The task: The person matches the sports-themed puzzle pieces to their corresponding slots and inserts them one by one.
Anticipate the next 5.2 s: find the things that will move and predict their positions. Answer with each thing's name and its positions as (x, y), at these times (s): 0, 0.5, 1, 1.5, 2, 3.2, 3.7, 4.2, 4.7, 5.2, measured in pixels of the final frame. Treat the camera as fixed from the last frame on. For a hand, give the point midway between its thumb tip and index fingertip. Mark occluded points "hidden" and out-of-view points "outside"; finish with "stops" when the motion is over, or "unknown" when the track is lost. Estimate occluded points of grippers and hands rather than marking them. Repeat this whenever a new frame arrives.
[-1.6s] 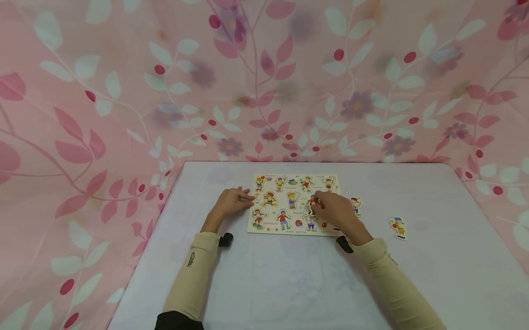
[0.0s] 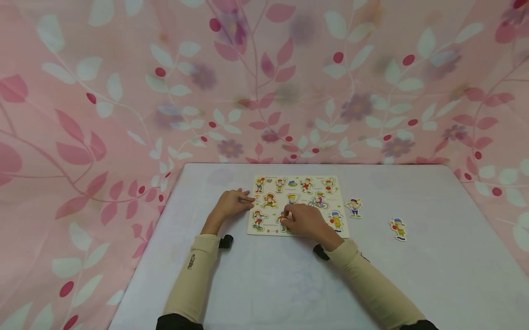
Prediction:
puzzle piece of child in purple cap and shorts: (354, 208) (354, 208) (354, 208) (355, 208) (355, 208) (324, 215) (314, 220) stops
right hand: (283, 221) (306, 214) (337, 208) (354, 208) (356, 210) (322, 219) (310, 224) (314, 224) (338, 220) (365, 219)

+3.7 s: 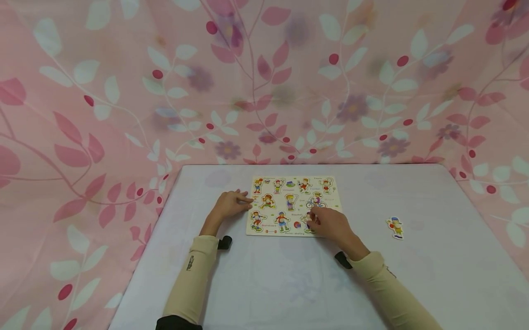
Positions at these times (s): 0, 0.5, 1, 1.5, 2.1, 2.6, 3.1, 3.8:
puzzle piece of child in yellow with blue cap: (396, 227) (396, 227) (396, 227) (395, 227) (395, 227) (395, 226) (387, 223) (346, 216)
right hand: (308, 223) (311, 224) (335, 219) (362, 218) (392, 224) (397, 229) (387, 225) (345, 217)

